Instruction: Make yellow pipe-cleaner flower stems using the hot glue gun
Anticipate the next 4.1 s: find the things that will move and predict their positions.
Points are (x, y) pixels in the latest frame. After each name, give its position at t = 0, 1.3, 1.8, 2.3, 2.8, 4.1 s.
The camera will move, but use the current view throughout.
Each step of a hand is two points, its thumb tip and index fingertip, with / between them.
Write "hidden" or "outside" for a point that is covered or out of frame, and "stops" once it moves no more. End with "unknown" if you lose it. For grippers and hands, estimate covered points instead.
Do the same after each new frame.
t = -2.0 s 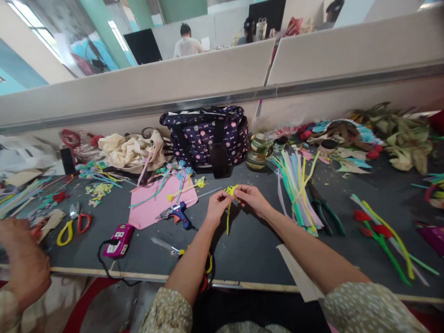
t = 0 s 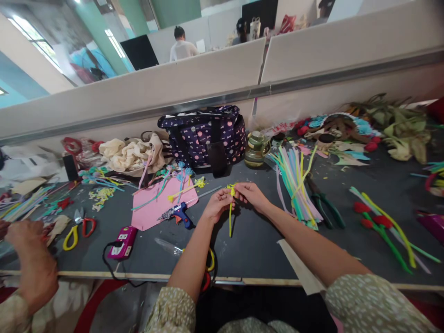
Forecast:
yellow pipe-cleaner stem: (231, 211) (232, 212) (229, 211) (220, 202) (223, 206) (211, 203)
left hand: (234, 198)/(232, 193) (236, 198)/(235, 196) (235, 197)/(234, 197) (217, 187)/(217, 186) (220, 189)/(221, 187) (203, 186)/(209, 192)
right hand: (235, 185)/(234, 193) (233, 190)/(233, 195) (231, 193)/(232, 197) (240, 182)/(240, 183) (238, 187)/(236, 187) (226, 199)/(225, 198)

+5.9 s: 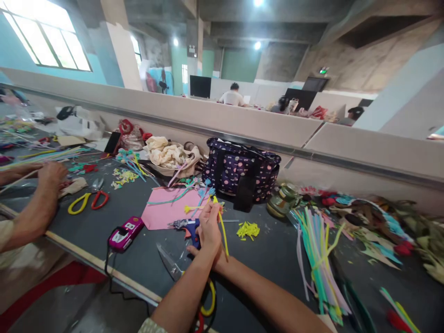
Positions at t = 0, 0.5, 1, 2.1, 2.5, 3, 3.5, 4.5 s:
yellow pipe-cleaner stem: (222, 226) (227, 230) (232, 236) (238, 236) (245, 238) stops
blue hot glue gun: hidden (192, 226) hidden (277, 223) (274, 227) (271, 233) (275, 232) (276, 233)

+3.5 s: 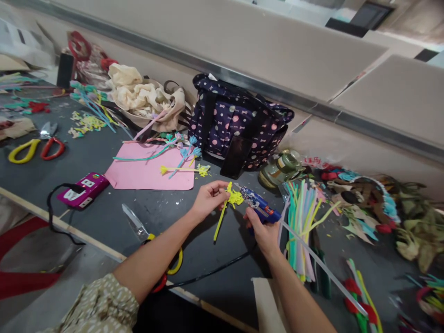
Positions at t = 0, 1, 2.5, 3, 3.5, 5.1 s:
yellow pipe-cleaner stem: (223, 212) (222, 213) (222, 211) (222, 211) (221, 210) (209, 195)
blue hot glue gun: (258, 205) (258, 206) (258, 207) (258, 207) (258, 208) (237, 199)
left hand: (232, 194)/(230, 187) (233, 195)/(231, 188) (232, 194)/(230, 188) (232, 194)/(231, 188) (231, 193)/(230, 190) (210, 176)/(209, 177)
right hand: (247, 208)/(248, 216) (246, 207)/(248, 217) (245, 209)/(247, 219) (245, 208)/(247, 218) (244, 209)/(246, 218) (235, 207)/(238, 203)

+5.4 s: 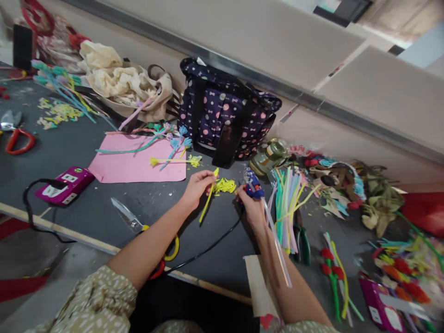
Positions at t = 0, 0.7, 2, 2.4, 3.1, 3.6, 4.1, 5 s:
yellow pipe-cleaner stem: (210, 196) (213, 211) (218, 208) (221, 198) (216, 191) stops
blue hot glue gun: (253, 185) (258, 186) (256, 185) (256, 187) (247, 194) stops
left hand: (218, 178)/(216, 179) (231, 197)/(230, 199) (233, 197)/(231, 198) (229, 185)/(225, 187) (224, 179)/(225, 176) stops
right hand: (239, 188)/(242, 188) (243, 189)/(242, 186) (243, 186)/(242, 183) (244, 187)/(240, 188) (235, 195)/(232, 202) (234, 196)/(233, 202) (233, 196)/(234, 204) (232, 196)/(234, 206)

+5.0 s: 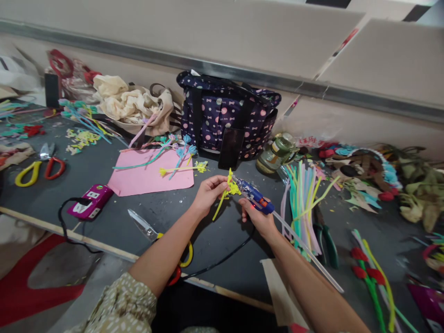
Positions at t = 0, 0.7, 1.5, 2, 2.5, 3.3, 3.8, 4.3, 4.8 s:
yellow pipe-cleaner stem: (223, 196) (222, 195) (222, 196) (219, 187) (209, 184) (218, 195) (220, 193) (221, 196) hidden
blue hot glue gun: (257, 196) (256, 196) (255, 197) (259, 186) (236, 191) (256, 186) (252, 188) (256, 187) (267, 182)
left hand: (230, 183)/(231, 181) (229, 183)/(231, 180) (228, 183)/(229, 181) (224, 178)/(225, 178) (214, 172)/(213, 175) (231, 183)/(228, 187) (235, 189)/(233, 192) (238, 193)/(234, 197) (236, 188)/(235, 196)
right hand: (239, 198)/(244, 208) (238, 200)/(243, 208) (238, 199)/(242, 209) (245, 191)/(248, 193) (233, 198)/(234, 195) (239, 191)/(242, 190) (237, 193)/(241, 193) (241, 194)/(244, 193) (249, 188)/(252, 190)

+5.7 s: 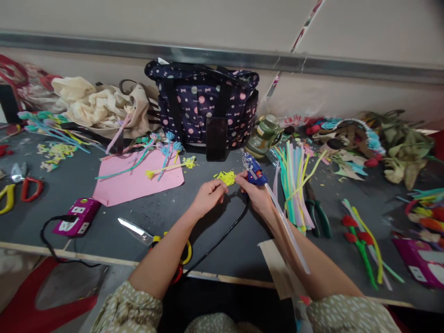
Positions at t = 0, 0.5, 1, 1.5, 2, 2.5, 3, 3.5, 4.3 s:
left hand: (226, 187)/(227, 193) (227, 187)/(227, 193) (226, 187)/(228, 194) (224, 183)/(227, 188) (220, 178)/(217, 179) (222, 185)/(223, 187) stops

